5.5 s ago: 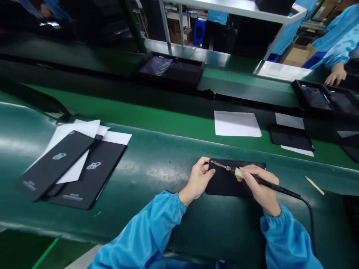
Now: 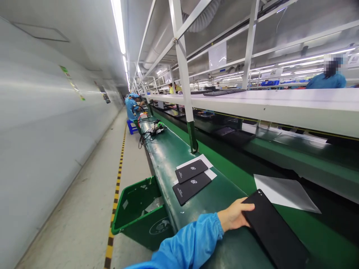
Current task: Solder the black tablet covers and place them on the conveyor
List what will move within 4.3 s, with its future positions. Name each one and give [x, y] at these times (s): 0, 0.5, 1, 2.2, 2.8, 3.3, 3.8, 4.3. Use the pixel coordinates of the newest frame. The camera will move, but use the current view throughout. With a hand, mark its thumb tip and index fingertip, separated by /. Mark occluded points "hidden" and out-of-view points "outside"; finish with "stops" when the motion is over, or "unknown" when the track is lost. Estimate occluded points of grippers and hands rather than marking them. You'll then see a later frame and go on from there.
black tablet cover: [275, 232] [279, 244] outside outside outside outside outside outside
left hand: [255, 210]/[257, 204] [269, 240]/[263, 223] [291, 253]/[283, 240] [296, 258]/[286, 246] stops

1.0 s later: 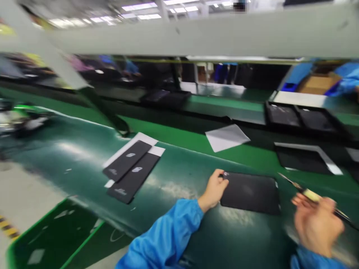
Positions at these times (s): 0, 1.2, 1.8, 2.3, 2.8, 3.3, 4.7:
soldering iron: hidden [265, 203] [267, 197] [266, 191] [266, 193] [265, 192] [263, 209]

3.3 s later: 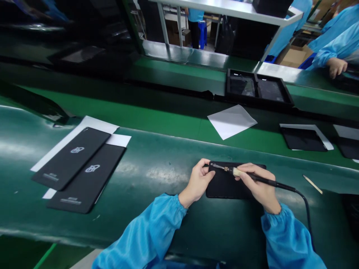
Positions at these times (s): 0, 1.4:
soldering iron: [250, 176] [246, 190]
right hand: [240, 173]/[238, 172] [240, 184]/[238, 183]

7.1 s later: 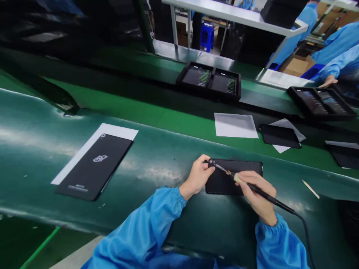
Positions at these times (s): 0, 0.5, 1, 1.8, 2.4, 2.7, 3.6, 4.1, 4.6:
soldering iron: [250, 186] [247, 184] [248, 183] [251, 175] [250, 177] [249, 176] [247, 185] [245, 187] [302, 169]
right hand: [241, 184]/[239, 181] [239, 182]/[236, 180] [240, 181]/[237, 178] [240, 172]/[238, 172] [242, 174]/[239, 174] [239, 172]/[236, 171] [241, 178]/[238, 178] [238, 180]/[234, 179] [307, 167]/[297, 166]

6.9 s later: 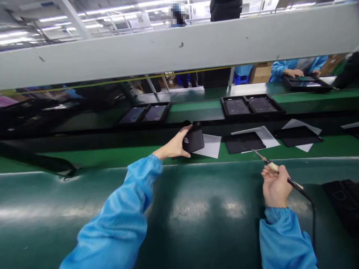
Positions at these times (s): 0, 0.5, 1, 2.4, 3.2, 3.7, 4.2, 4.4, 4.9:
soldering iron: [277, 170] [269, 169] [253, 170] [214, 195] [212, 189] [211, 186] [216, 190] stops
black tablet cover: [192, 139] [187, 193] [205, 191] [200, 192] stops
left hand: [190, 157]/[193, 129] [172, 178]/[174, 174] [193, 186]/[191, 183] [193, 189]/[190, 187] stops
right hand: [281, 166]/[272, 167] [272, 164]/[266, 166] [251, 167]/[247, 166] [210, 196]/[205, 192] [207, 189]/[203, 188] [205, 187]/[202, 186] [211, 188]/[208, 189] stops

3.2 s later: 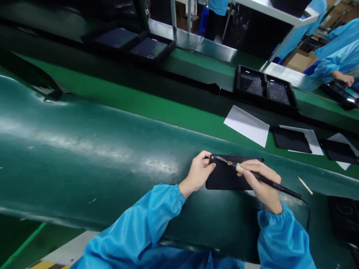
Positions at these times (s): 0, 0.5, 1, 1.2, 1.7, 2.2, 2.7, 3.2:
soldering iron: [254, 174] [253, 171] [255, 176] [253, 175] [254, 175] [253, 175] [258, 179] [248, 185]
right hand: [244, 171]/[241, 169] [242, 168]/[239, 166] [246, 171]/[244, 171] [245, 170]/[242, 169] [244, 170]/[241, 169] [244, 170]/[241, 170] [251, 173]/[249, 169] [238, 177]/[238, 174]

